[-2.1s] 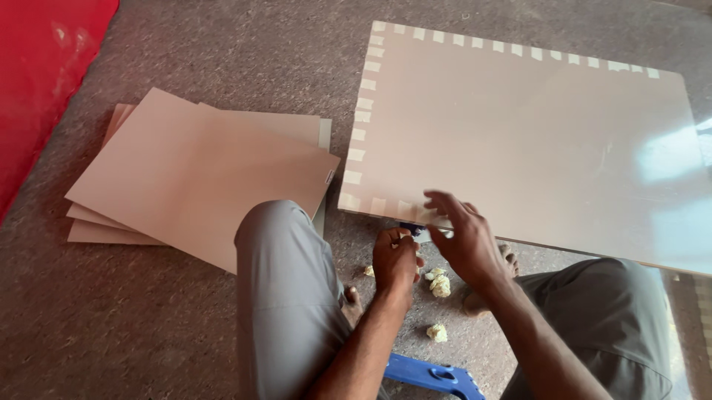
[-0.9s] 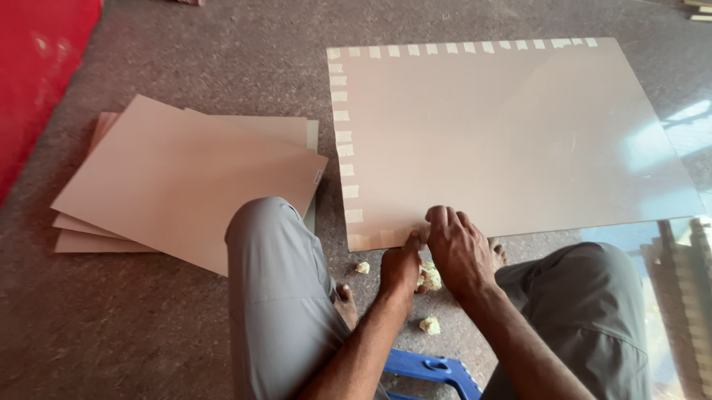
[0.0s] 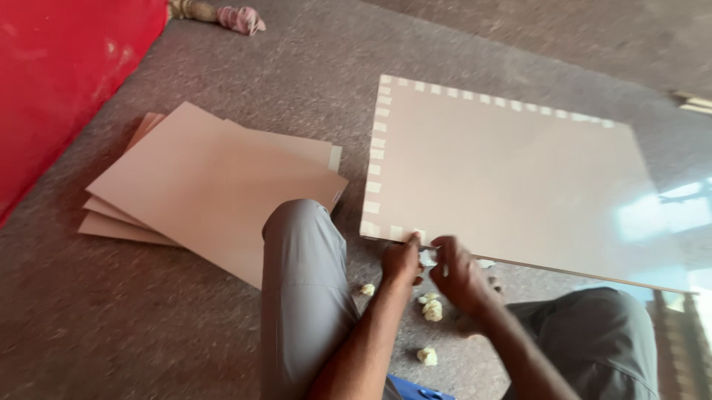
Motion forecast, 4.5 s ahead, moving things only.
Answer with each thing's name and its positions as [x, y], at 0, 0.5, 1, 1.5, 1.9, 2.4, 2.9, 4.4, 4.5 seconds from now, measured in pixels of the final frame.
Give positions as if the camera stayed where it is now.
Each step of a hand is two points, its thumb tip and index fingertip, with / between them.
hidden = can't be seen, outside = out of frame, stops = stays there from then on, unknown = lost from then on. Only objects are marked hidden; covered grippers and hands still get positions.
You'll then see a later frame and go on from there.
crumpled wad of masking tape: [424, 260] [423, 251] [421, 264] [419, 278] [416, 288] [402, 284] [381, 263] [415, 291] [405, 277]
left hand: [417, 230]/[421, 249] [433, 243]/[416, 241] [419, 252]/[407, 250] [415, 258]/[420, 245] [416, 268]/[424, 261] [400, 261]/[405, 259] [390, 241]/[393, 241] [425, 277]/[428, 268] [415, 263]/[419, 257]
right hand: [431, 253]/[433, 234] [427, 278]/[423, 263] [422, 244]/[426, 210] [411, 230]/[424, 204] [411, 239]/[420, 209] [403, 238]/[413, 206] [420, 228]/[428, 194] [441, 314]/[438, 298] [432, 305]/[430, 301]

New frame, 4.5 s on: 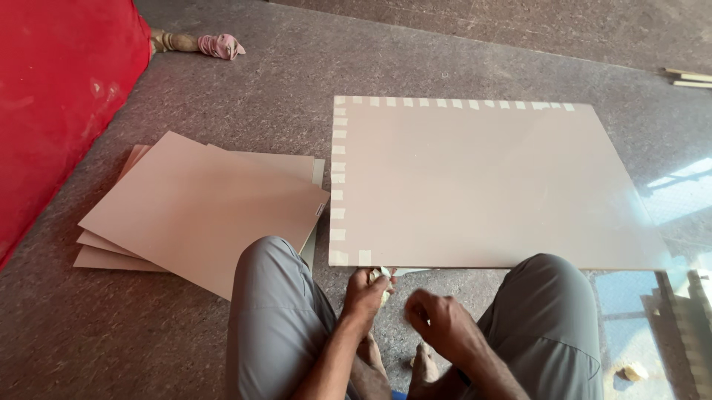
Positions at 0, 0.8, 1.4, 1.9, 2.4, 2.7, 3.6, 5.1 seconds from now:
crumpled wad of masking tape: [382, 287] [357, 298] [384, 322] [377, 310] [379, 313] [372, 313] [350, 313] [347, 302]
left hand: [391, 272]/[395, 265] [351, 252]/[362, 264] [379, 277]/[392, 292] [367, 276]/[378, 280] [387, 283]/[385, 282] [364, 281]/[360, 277] [356, 278]/[359, 272] [357, 298]/[354, 284]
right hand: [411, 312]/[409, 308] [372, 261]/[379, 227] [397, 260]/[390, 242] [394, 263]/[383, 236] [392, 310]/[391, 306] [380, 286]/[377, 274] [368, 268]/[364, 267] [373, 281]/[372, 276]

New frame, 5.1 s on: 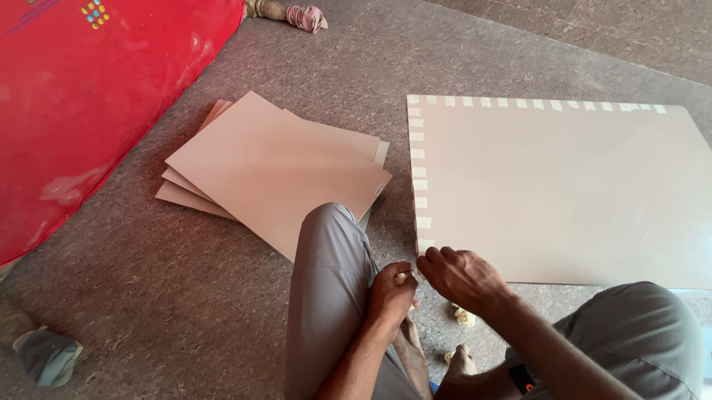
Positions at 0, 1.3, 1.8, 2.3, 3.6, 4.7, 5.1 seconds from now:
crumpled wad of masking tape: [400, 281] [424, 331] [403, 301] [411, 305] [424, 337] [422, 325] [425, 335]
left hand: [412, 279]/[409, 266] [426, 288]/[432, 289] [400, 271]/[407, 268] [409, 277]/[420, 271] [435, 307]/[435, 301] [430, 286]/[437, 278] [426, 309]/[437, 301]
right hand: [429, 266]/[429, 262] [432, 281]/[428, 234] [432, 281]/[434, 236] [431, 277]/[428, 246] [449, 339]/[447, 329] [456, 287]/[440, 253] [444, 292]/[445, 253]

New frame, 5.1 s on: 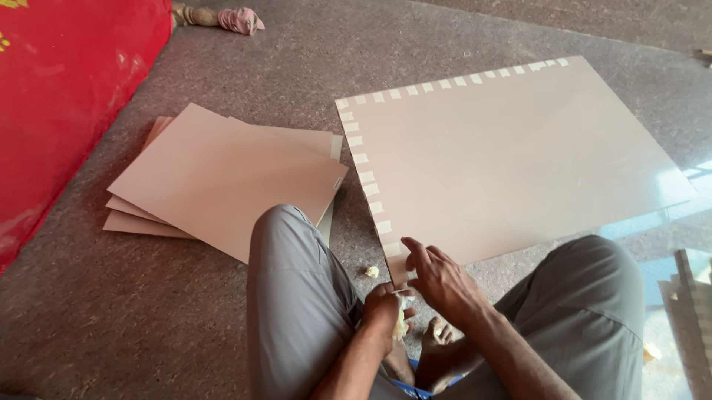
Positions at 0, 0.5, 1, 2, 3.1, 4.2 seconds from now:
large beige laminate board with taped edges: [497, 164] [497, 164] [497, 164] [501, 174] [493, 130] [493, 130]
crumpled wad of masking tape: [400, 321] [396, 326] [407, 315] [393, 280] [428, 308] [498, 303]
left hand: [397, 297]/[407, 286] [401, 297]/[409, 302] [409, 295]/[411, 286] [393, 255]/[406, 245] [430, 287]/[431, 280] [501, 275]/[515, 287]
right hand: [411, 277]/[406, 239] [415, 271]/[400, 245] [423, 316]/[426, 294] [531, 280]/[560, 277] [510, 280]/[531, 242] [530, 270]/[542, 254]

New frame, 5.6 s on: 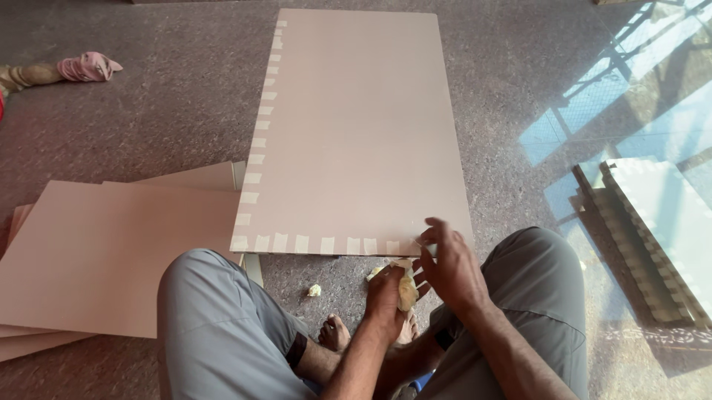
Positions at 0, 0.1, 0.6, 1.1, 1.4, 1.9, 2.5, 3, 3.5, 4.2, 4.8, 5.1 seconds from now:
crumpled wad of masking tape: [406, 290] [405, 287] [414, 290] [411, 305] [409, 314] [400, 290] [393, 294] [397, 278] [393, 265] [397, 272] [380, 280] [384, 277]
left hand: [405, 263]/[413, 267] [404, 261]/[414, 264] [412, 267]/[412, 256] [389, 278]/[399, 284] [400, 283]/[401, 280] [395, 267]/[402, 261] [392, 272]/[397, 259] [394, 264]/[405, 261] [394, 265]/[390, 265] [403, 263]/[406, 255] [392, 269]/[392, 257] [396, 264]/[398, 252]
right hand: [422, 246]/[428, 214] [419, 242]/[417, 213] [422, 287]/[427, 280] [390, 262]/[401, 210] [402, 240]/[405, 201] [407, 239]/[406, 214] [418, 232]/[417, 214] [406, 272]/[411, 254] [394, 255]/[404, 211] [398, 252]/[406, 219] [405, 254]/[406, 230] [406, 306]/[402, 275]

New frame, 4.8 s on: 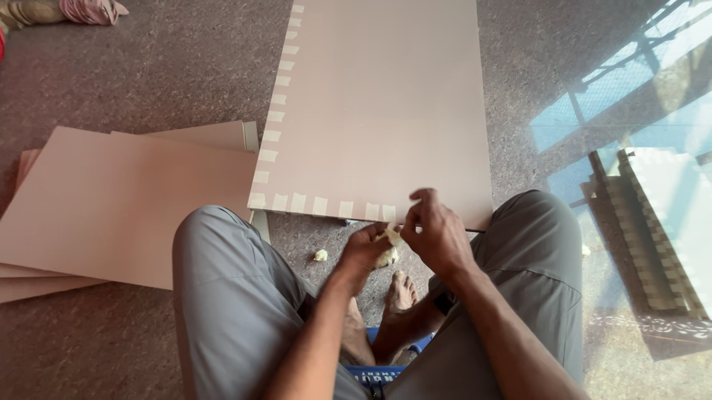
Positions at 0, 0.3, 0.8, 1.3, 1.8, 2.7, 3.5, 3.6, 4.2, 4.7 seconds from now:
left hand: [400, 237]/[400, 226] [404, 233]/[407, 222] [402, 248]/[411, 239] [382, 228]/[385, 230] [391, 221]/[398, 224] [385, 228]/[396, 222] [380, 220]/[399, 222] [385, 221]/[401, 223] [394, 226]/[395, 223] [402, 253]/[399, 252]
right hand: [415, 223]/[417, 200] [410, 274]/[409, 244] [407, 244]/[410, 236] [388, 225]/[398, 185] [399, 221]/[411, 186] [401, 215]/[407, 193] [410, 217]/[415, 215] [415, 237]/[415, 236] [396, 230]/[410, 184] [402, 221]/[413, 193]

